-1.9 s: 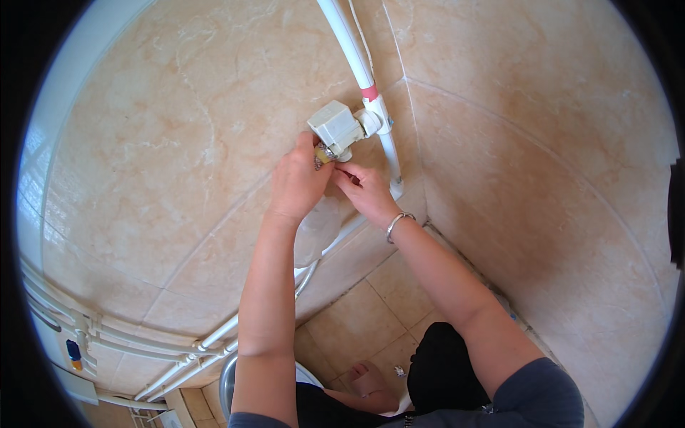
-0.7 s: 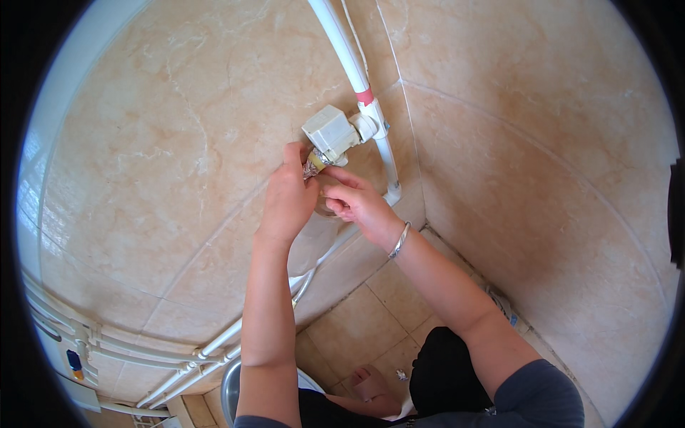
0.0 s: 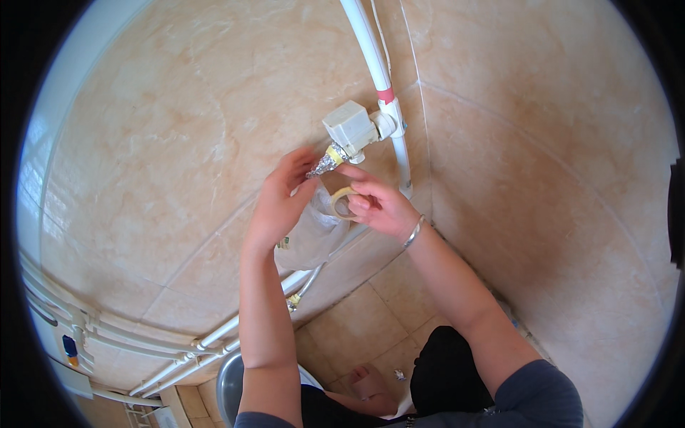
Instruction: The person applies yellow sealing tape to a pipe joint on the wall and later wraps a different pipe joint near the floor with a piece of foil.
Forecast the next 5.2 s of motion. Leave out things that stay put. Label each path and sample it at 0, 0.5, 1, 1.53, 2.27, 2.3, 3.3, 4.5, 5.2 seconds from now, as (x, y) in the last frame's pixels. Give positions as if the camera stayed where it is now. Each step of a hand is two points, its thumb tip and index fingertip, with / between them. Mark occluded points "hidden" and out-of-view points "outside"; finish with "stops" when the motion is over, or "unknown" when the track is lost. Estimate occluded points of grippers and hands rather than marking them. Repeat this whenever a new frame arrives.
yellow tape roll: (347, 203) (365, 233) (361, 263) (355, 252) (364, 260) (365, 260) (363, 276) (356, 196) (340, 193)
left hand: (312, 178)/(310, 152) (346, 242)/(346, 228) (354, 270)/(353, 259) (344, 267)/(342, 256) (344, 271)/(341, 262) (344, 271)/(342, 263) (320, 274)/(328, 274) (295, 174)/(296, 163) (307, 163)/(313, 163)
right hand: (355, 186)/(336, 166) (369, 217)/(346, 190) (365, 247)/(336, 226) (364, 234)/(347, 221) (357, 240)/(350, 240) (358, 240)/(351, 240) (363, 287)/(352, 268) (352, 186)/(345, 191) (330, 170)/(325, 176)

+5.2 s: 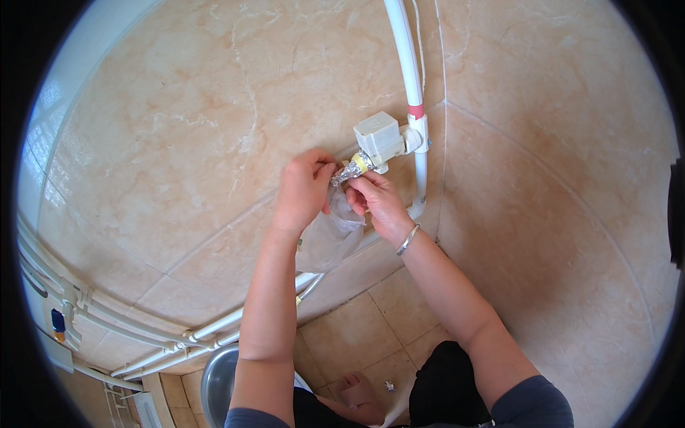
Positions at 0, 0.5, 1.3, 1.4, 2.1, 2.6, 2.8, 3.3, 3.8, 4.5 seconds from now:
yellow tape roll: (359, 200) hidden hidden hidden hidden (368, 200) (367, 201) (368, 204) (365, 206) (348, 155)
left hand: (331, 166)/(336, 167) (342, 159)/(337, 160) (340, 158)/(341, 158) (339, 159)/(340, 156) (340, 166)/(338, 166) (340, 174)/(340, 170) (340, 166)/(336, 174) (348, 177)/(342, 177) (347, 165)/(347, 170) (352, 177)/(346, 168)
right hand: (351, 176)/(346, 181) (351, 179)/(347, 185) (348, 178)/(347, 183) (348, 178)/(347, 184) (351, 181)/(349, 186) (363, 183)/(353, 186) (360, 186)/(350, 184) (359, 188)/(347, 184) (359, 188)/(349, 183) (348, 163)/(338, 159)

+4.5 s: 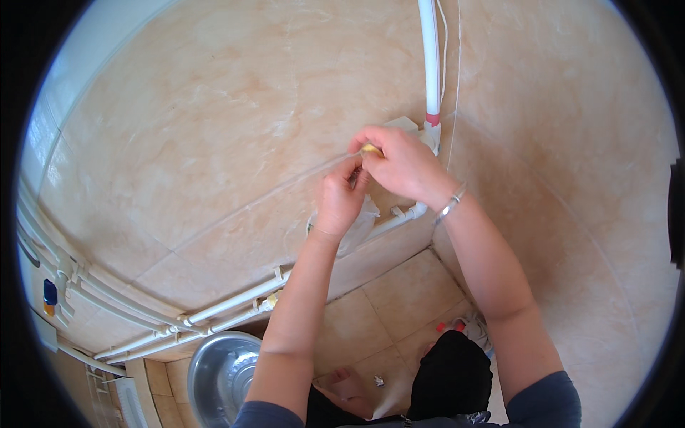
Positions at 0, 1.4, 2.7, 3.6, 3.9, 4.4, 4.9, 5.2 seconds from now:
yellow tape roll: (372, 150) (353, 130) hidden (398, 103) (463, 158) (475, 196) (458, 205) (457, 206)
left hand: (369, 172)/(364, 163) (371, 163)/(367, 163) (368, 164)/(367, 156) (366, 164)/(367, 163) (358, 164)/(358, 160) (369, 172)/(372, 159) (369, 178)/(366, 156) (379, 173)/(374, 151)
right hand: (373, 157)/(362, 152) (343, 137)/(347, 133) (378, 157)/(382, 155) (386, 101)/(387, 101) (454, 134)/(451, 127) (468, 173)/(468, 168) (450, 184)/(449, 180) (445, 185)/(444, 183)

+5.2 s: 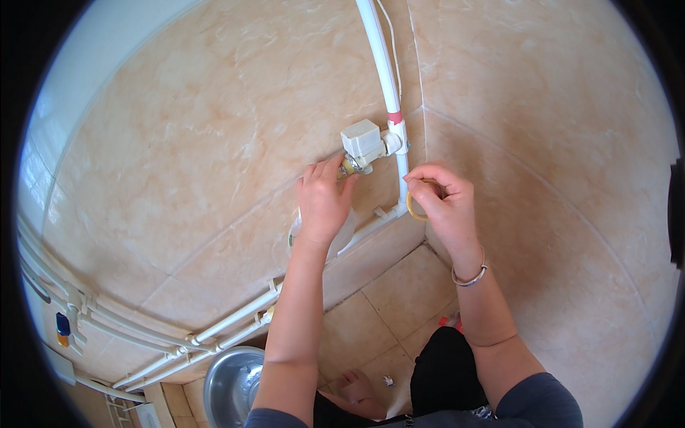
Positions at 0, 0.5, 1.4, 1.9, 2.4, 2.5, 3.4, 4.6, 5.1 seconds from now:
yellow tape roll: (425, 201) (392, 218) (393, 248) (359, 241) (360, 228) (369, 228) (393, 220) (375, 181) (373, 187)
left hand: (349, 179)/(341, 159) (368, 219)/(369, 206) (361, 235)/(370, 223) (340, 233)/(340, 228) (327, 206)/(327, 203) (330, 201)/(329, 199) (325, 184)/(323, 183) (330, 151)/(333, 141) (333, 150)/(336, 141)
right hand: (410, 182)/(408, 181) (386, 211)/(375, 202) (388, 242)/(363, 196) (367, 244)/(363, 218) (356, 239)/(360, 224) (363, 233)/(364, 217) (378, 222)/(382, 215) (376, 186)/(370, 176) (374, 192)/(368, 182)

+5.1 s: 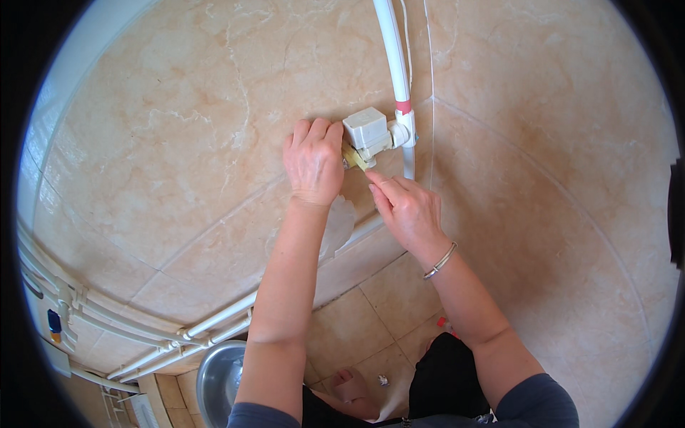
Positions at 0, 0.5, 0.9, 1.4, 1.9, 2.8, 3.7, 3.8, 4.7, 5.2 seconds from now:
yellow tape roll: (377, 182) hidden hidden hidden (365, 187) hidden (360, 193) hidden hidden hidden
left hand: (335, 140)/(338, 130) (331, 123)/(330, 122) (345, 149)/(343, 145) (354, 162)/(344, 146) (354, 166)/(343, 146) (352, 168)/(340, 154) (351, 167)/(340, 152) (351, 168)/(340, 152) (344, 168)/(337, 155) (348, 168)/(340, 150)
right hand: (377, 187)/(371, 176) (377, 188)/(371, 176) (375, 189)/(370, 175) (371, 192)/(368, 175) (365, 186)/(362, 184) (350, 173)/(346, 178) (353, 176)/(347, 177) (352, 171)/(347, 174) (349, 163)/(348, 170) (364, 175)/(358, 176)

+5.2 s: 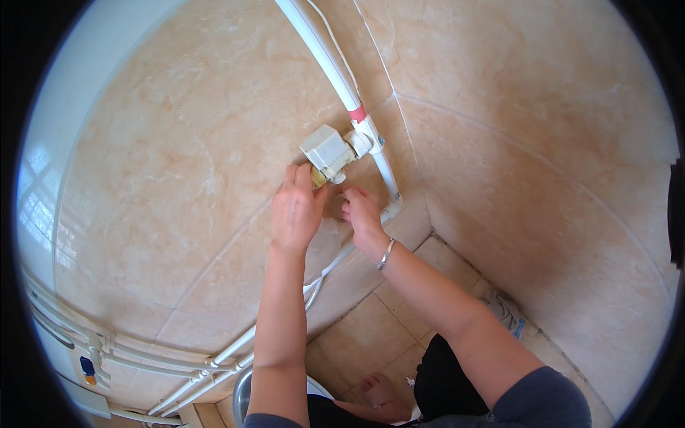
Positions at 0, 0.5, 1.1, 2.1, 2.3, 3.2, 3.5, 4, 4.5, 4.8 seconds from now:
yellow tape roll: hidden (340, 217) (331, 219) (340, 213) (346, 231) (336, 271) (338, 259) (359, 276) (363, 279) (365, 282)
left hand: (324, 186)/(311, 170) (315, 194)/(308, 169) (310, 199)/(307, 171) (286, 219)/(288, 203) (293, 237)/(295, 226) (313, 260)/(310, 259) (303, 252)/(299, 252) (308, 252)/(302, 253) (315, 257)/(309, 258) (308, 258)/(302, 257)
right hand: (345, 188)/(339, 189) (343, 197)/(330, 199) (340, 203)/(323, 189) (343, 193)/(325, 177) (348, 218)/(326, 193) (338, 283)/(331, 252) (345, 283)/(340, 261) (348, 279)/(346, 263) (357, 280)/(353, 264) (352, 285)/(346, 274)

